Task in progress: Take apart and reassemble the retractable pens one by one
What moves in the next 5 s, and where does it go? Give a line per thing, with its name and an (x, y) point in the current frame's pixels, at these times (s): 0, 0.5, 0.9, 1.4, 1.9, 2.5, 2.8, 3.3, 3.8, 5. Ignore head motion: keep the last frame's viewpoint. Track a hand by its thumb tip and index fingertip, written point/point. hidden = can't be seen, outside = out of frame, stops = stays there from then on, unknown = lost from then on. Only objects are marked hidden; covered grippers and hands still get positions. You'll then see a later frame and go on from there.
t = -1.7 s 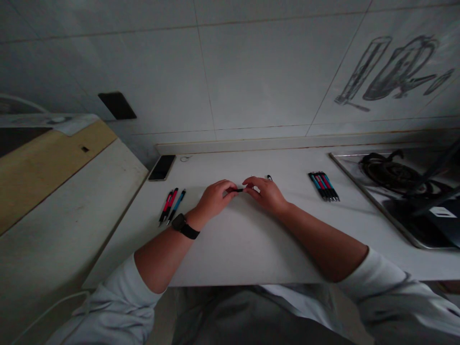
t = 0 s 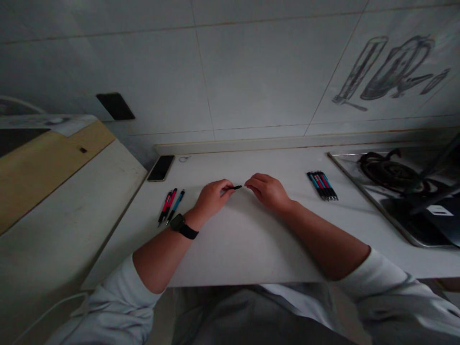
white pen barrel with black clicker: (268, 177) (268, 177) (269, 181) (270, 184) (266, 181) (241, 191) (231, 182) (231, 184) (234, 195) (256, 178)
black pen grip section: (236, 188) (238, 191) (238, 191) (232, 182) (236, 195) stops
thin white ink refill: (245, 186) (245, 190) (250, 189) (238, 171) (248, 194) (249, 197) stops
left hand: (234, 191)/(234, 190) (236, 195)/(236, 193) (235, 193)/(236, 193) (231, 186)/(232, 186) (234, 198)/(234, 198) (239, 192)/(238, 192) (228, 179)/(226, 181) (234, 186)/(232, 186) (240, 198)/(240, 196) (236, 199)/(236, 189)
right hand: (249, 186)/(245, 188) (246, 192)/(238, 187) (249, 188)/(243, 177) (272, 183)/(267, 185) (272, 181)/(268, 181) (244, 197)/(242, 194) (267, 188)/(267, 189) (276, 198)/(274, 200) (250, 190)/(252, 189) (254, 183)/(254, 180)

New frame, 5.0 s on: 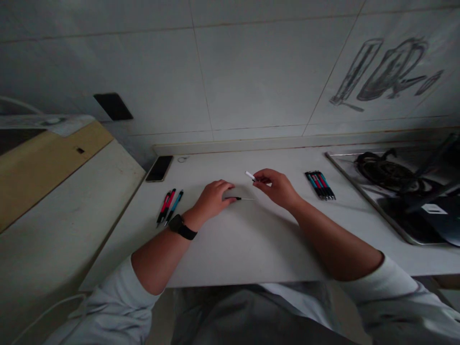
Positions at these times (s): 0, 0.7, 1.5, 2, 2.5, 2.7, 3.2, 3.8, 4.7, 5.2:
white pen barrel with black clicker: (254, 178) (263, 177) (252, 187) (252, 188) (250, 188) (249, 190) (251, 186) (250, 187) (249, 187) (249, 183)
black pen grip section: (235, 198) (227, 183) (234, 188) (235, 189) (234, 189) stops
thin white ink refill: (247, 199) (239, 180) hidden hidden hidden hidden hidden hidden hidden hidden
left hand: (235, 199)/(235, 189) (224, 187)/(225, 185) (232, 191)/(233, 189) (230, 189)/(233, 192) (231, 190)/(233, 193) (232, 192)/(232, 191) (230, 189)/(230, 188) (230, 190)/(230, 191) stops
right hand: (253, 183)/(252, 181) (261, 179)/(258, 179) (254, 187)/(251, 187) (254, 188)/(250, 187) (253, 189)/(249, 189) (252, 191)/(248, 190) (253, 188)/(250, 187) (253, 189)/(250, 188) (252, 189)/(249, 189) (254, 182)/(254, 179)

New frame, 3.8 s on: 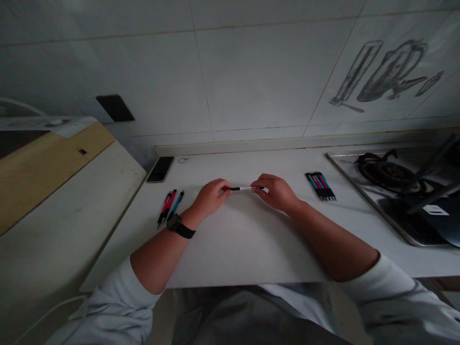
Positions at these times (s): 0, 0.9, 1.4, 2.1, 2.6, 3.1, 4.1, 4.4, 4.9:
white pen barrel with black clicker: (251, 188) (250, 187) (249, 183) (271, 176) (291, 165) (327, 156) (309, 185) stops
black pen grip section: (234, 189) (233, 188) (232, 189) (269, 194) (288, 182) (320, 168) (315, 194) stops
left hand: (231, 190)/(230, 192) (232, 191)/(230, 190) (232, 193)/(228, 192) (236, 197)/(236, 193) (236, 198)/(236, 195) (235, 198)/(235, 197) (235, 201)/(235, 199) stops
right hand: (254, 189)/(250, 188) (253, 189)/(249, 189) (255, 182)/(254, 179) (271, 164)/(272, 163) (292, 151)/(293, 152) (328, 141)/(330, 143) (298, 177)/(305, 173) stops

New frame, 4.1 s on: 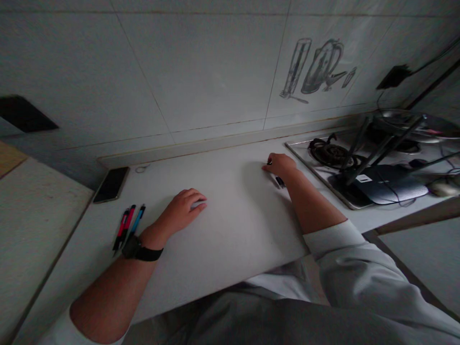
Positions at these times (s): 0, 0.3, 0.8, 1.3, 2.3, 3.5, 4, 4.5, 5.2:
light blue pen barrel: (138, 218) (138, 218) (138, 218) (138, 218) (137, 224) (216, 190) (216, 191) (217, 188) (218, 187)
black pen grip section: (131, 236) (131, 236) (131, 236) (131, 236) (129, 240) (202, 194) stops
left hand: (205, 204)/(206, 202) (205, 205)/(206, 202) (204, 206)/(207, 202) (205, 206)/(207, 202) (144, 212)/(134, 213) (201, 197)/(200, 196) (200, 196)/(204, 196) (200, 194)/(202, 196) (200, 194)/(199, 191)
right hand: (264, 168)/(269, 163) (264, 168)/(270, 164) (265, 168)/(270, 164) (259, 155)/(260, 154) (227, 201)/(227, 202) (229, 188)/(226, 187) (221, 191)/(221, 195) (222, 189)/(221, 190) (223, 188)/(221, 189)

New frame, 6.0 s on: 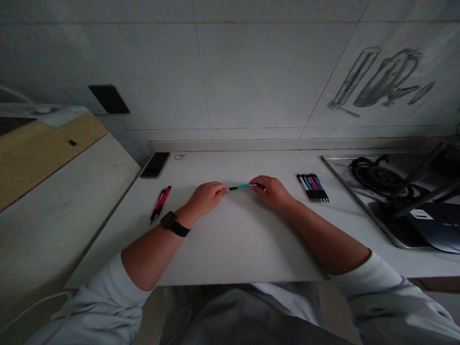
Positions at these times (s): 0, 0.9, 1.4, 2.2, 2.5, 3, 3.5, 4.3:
light blue pen barrel: (247, 186) (250, 185) (256, 185) (257, 184) (267, 183) (262, 187) stops
black pen grip section: (232, 189) (219, 190) (219, 192) (220, 192) (220, 192) (220, 192) (222, 192) (219, 190)
thin white ink refill: hidden (233, 188) (231, 190) (231, 191) (231, 191) (232, 190) (238, 190) (242, 183)
right hand: (252, 187)/(248, 187) (255, 186)/(250, 185) (262, 184)/(254, 184) (264, 183)/(256, 183) (272, 183)/(265, 182) (268, 182)/(257, 184) (249, 188)/(246, 190) (253, 181)/(253, 182)

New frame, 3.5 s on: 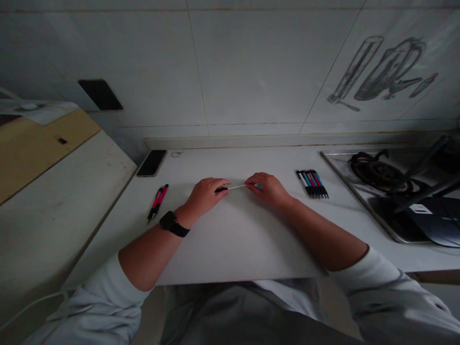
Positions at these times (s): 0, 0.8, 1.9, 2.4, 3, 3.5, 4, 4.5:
black pen grip section: (221, 190) (218, 187) (216, 185) (215, 186) (218, 188) (220, 186) (232, 180) (231, 181)
left hand: (229, 192)/(230, 185) (225, 188)/(226, 187) (224, 184)/(224, 185) (224, 188)/(225, 180) (221, 188)/(230, 177) (224, 189)/(226, 175) (224, 183)/(225, 181) (223, 181)/(224, 184)
right hand: (248, 185)/(245, 187) (252, 178)/(252, 179) (230, 180)/(229, 182) (237, 182)/(236, 184) (223, 188)/(225, 189) (228, 185)/(230, 185) (237, 179)/(240, 181) (235, 182)/(240, 182)

